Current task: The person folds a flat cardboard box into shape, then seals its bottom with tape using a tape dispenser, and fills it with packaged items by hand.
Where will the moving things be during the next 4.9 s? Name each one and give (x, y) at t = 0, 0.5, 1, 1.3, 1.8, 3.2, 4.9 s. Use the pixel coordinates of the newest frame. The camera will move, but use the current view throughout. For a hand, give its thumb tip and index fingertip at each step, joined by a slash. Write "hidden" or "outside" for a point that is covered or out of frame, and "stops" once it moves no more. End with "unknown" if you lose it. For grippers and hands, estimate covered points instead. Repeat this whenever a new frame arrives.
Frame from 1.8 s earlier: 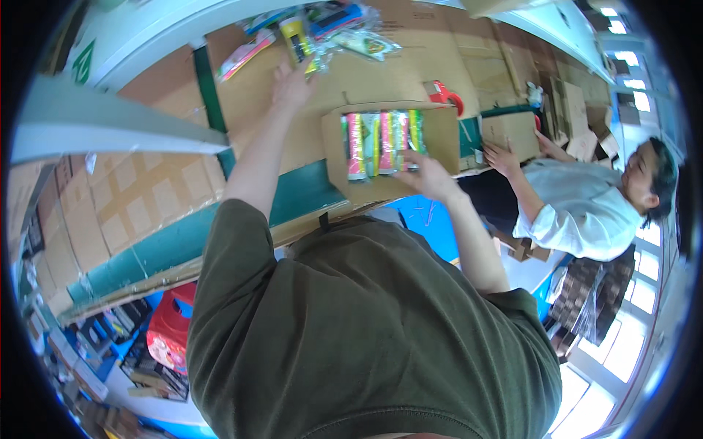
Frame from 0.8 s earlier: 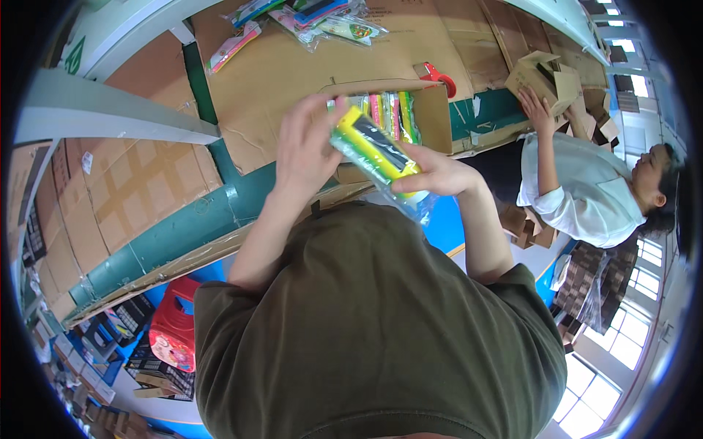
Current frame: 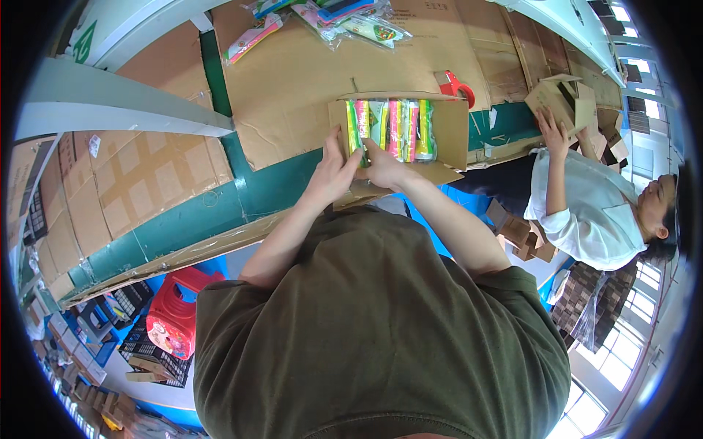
pink and yellow flashlight pack: (253, 38) (257, 34) (317, 94) (371, 164) (404, 140) (373, 137) (373, 137)
blue and pink flashlight pack: (346, 8) (346, 8) (346, 8) (346, 8) (346, 8) (346, 8) (391, 138)
left hand: (360, 151)/(335, 127) (264, 57)/(243, 44) (292, 131)/(288, 97) (360, 179)/(355, 145) (376, 159)/(367, 153) (333, 70)/(323, 59) (363, 174)/(336, 135)
right hand: (351, 172)/(358, 143) (353, 157)/(367, 146) (416, 137)/(435, 104) (389, 195)/(385, 148) (437, 140)/(420, 137) (374, 163)/(386, 152) (385, 127)/(394, 121)

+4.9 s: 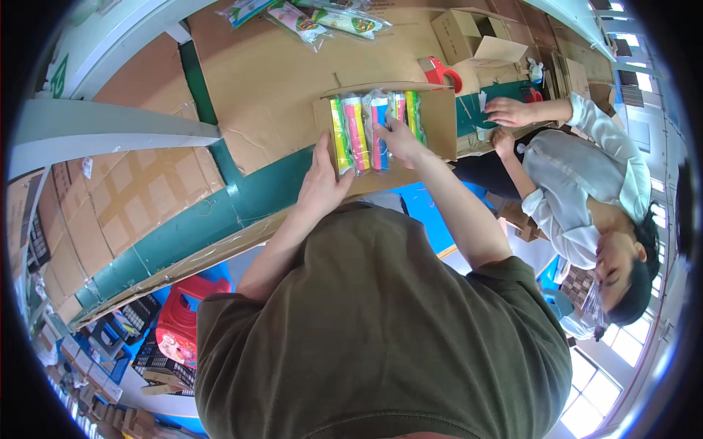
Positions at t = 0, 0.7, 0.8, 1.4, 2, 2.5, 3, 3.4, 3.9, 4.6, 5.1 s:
blue and pink flashlight pack: (379, 132) (388, 141) (388, 140) (364, 127) (366, 134) stops
pink and green flashlight pack: (295, 22) (295, 22) (295, 22) (295, 22) (295, 22) (294, 26) (306, 109) (380, 179) (410, 134) (396, 122) (388, 129)
left hand: (353, 171)/(321, 135) (352, 170)/(320, 132) (353, 170)/(321, 132) (337, 172)/(317, 144) (294, 117)/(295, 116) (316, 51)/(306, 31) (276, 138)/(264, 110) (360, 189)/(370, 160) (344, 157)/(312, 131) (346, 162)/(318, 136) (316, 119)/(306, 125)
right hand: (371, 121)/(381, 114) (398, 143)/(410, 135) (384, 141)/(409, 134) (362, 140)/(379, 121) (364, 135)/(374, 121) (389, 163)/(391, 151) (430, 160)/(445, 140) (391, 215)/(385, 177) (399, 128)/(410, 131) (387, 136)/(407, 119) (381, 138)/(393, 127)

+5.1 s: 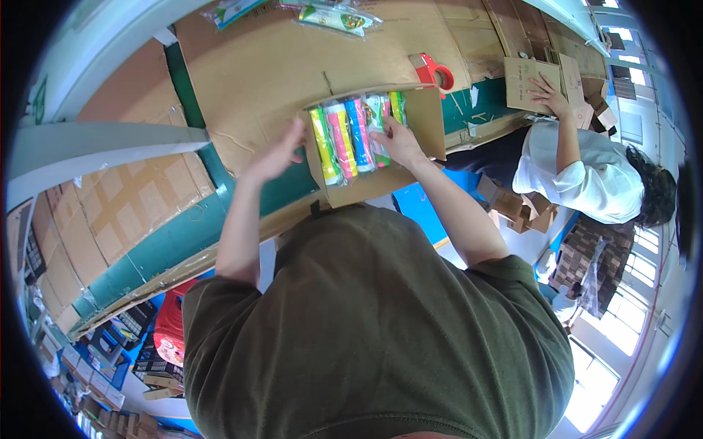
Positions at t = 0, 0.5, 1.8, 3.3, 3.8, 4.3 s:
blue and yellow flashlight pack: (335, 19) (340, 20) (410, 172) (399, 123) stops
green and blue flashlight pack: (236, 11) (236, 11) (236, 11) (236, 11) (256, 53) (316, 136)
left hand: (304, 120)/(295, 126) (319, 47)/(330, 20) (386, 208)/(382, 167) (222, 34)/(208, 11) (254, 78)/(246, 76) (260, 175)/(234, 135)
right hand: (371, 136)/(383, 124) (391, 178)/(392, 161) (435, 155)/(442, 113) (390, 168)/(396, 154) (386, 173)/(387, 165) (416, 177)/(428, 156)

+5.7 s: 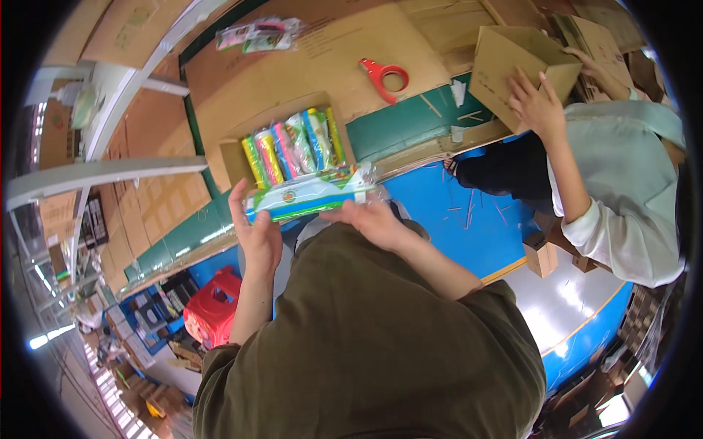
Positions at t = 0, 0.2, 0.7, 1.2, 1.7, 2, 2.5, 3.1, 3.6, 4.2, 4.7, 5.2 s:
green and blue flashlight pack: (310, 196) (310, 200) (292, 162) (316, 155) (320, 147) (323, 143) (329, 126) (331, 119) (330, 125) (330, 132) (329, 130) (329, 126)
left hand: (255, 207)/(249, 184) (291, 238)/(275, 210) (301, 192)/(294, 172) (322, 148)/(318, 153) (320, 131)/(332, 136) (330, 127)/(313, 135) (312, 145)/(308, 132) (339, 177)/(329, 133) (343, 173)/(339, 135) (322, 183)/(313, 129) (316, 185)/(325, 156) (344, 177)/(339, 140)
right hand: (338, 205)/(331, 183) (328, 185)/(326, 164) (305, 188)/(311, 157) (360, 193)/(365, 174) (425, 135)/(448, 116) (283, 245)/(267, 213) (321, 164)/(326, 136) (339, 148)/(329, 122) (358, 170)/(340, 121) (363, 166)/(348, 125) (357, 170)/(339, 129) (360, 168)/(345, 130)

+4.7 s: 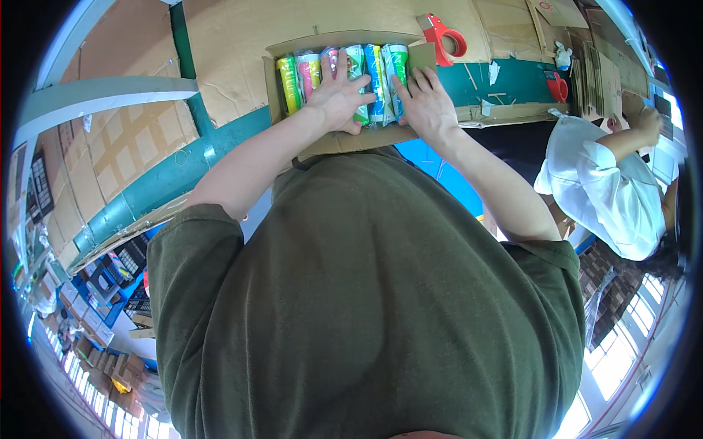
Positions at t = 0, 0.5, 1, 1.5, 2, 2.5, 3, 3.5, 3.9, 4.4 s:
left hand: (354, 128)/(367, 98) (387, 125)/(390, 85) (382, 124)/(387, 104) (379, 126)/(390, 105) (391, 124)/(407, 98) (384, 121)/(403, 104) (384, 122)/(399, 101) (381, 116)/(396, 101) (378, 118)/(404, 115) (382, 121)/(405, 121)
right hand: (404, 120)/(397, 75) (406, 119)/(402, 78) (409, 117)/(404, 90) (412, 124)/(417, 106) (427, 82)/(436, 59) (420, 88)/(424, 83) (400, 132)/(394, 132) (406, 122)/(397, 127) (410, 138)/(407, 127) (405, 144)/(407, 122)

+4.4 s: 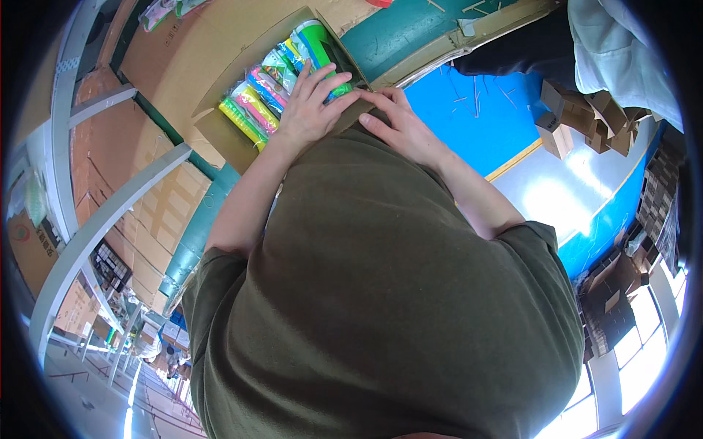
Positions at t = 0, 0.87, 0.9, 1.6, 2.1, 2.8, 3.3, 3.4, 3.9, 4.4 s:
small cardboard box: (287, 88) (287, 88) (287, 88) (287, 88) (287, 88) (315, 77) (319, 81) (318, 83) stops
left hand: (340, 104)/(359, 95) (353, 104)/(361, 88) (352, 104)/(361, 87) (349, 94)/(308, 53) (220, 137)/(217, 129) (279, 104)/(220, 110) (294, 96)/(281, 71) (307, 89)/(292, 72) (333, 112)/(310, 76) (340, 99)/(297, 75)
right hand: (363, 122)/(362, 94) (386, 104)/(377, 86) (382, 105)/(374, 88) (338, 63)/(320, 37) (344, 52)/(340, 35) (347, 59)/(358, 10) (344, 59)/(347, 20) (351, 48)/(351, 25) (357, 88)/(353, 57) (308, 80)/(301, 49)

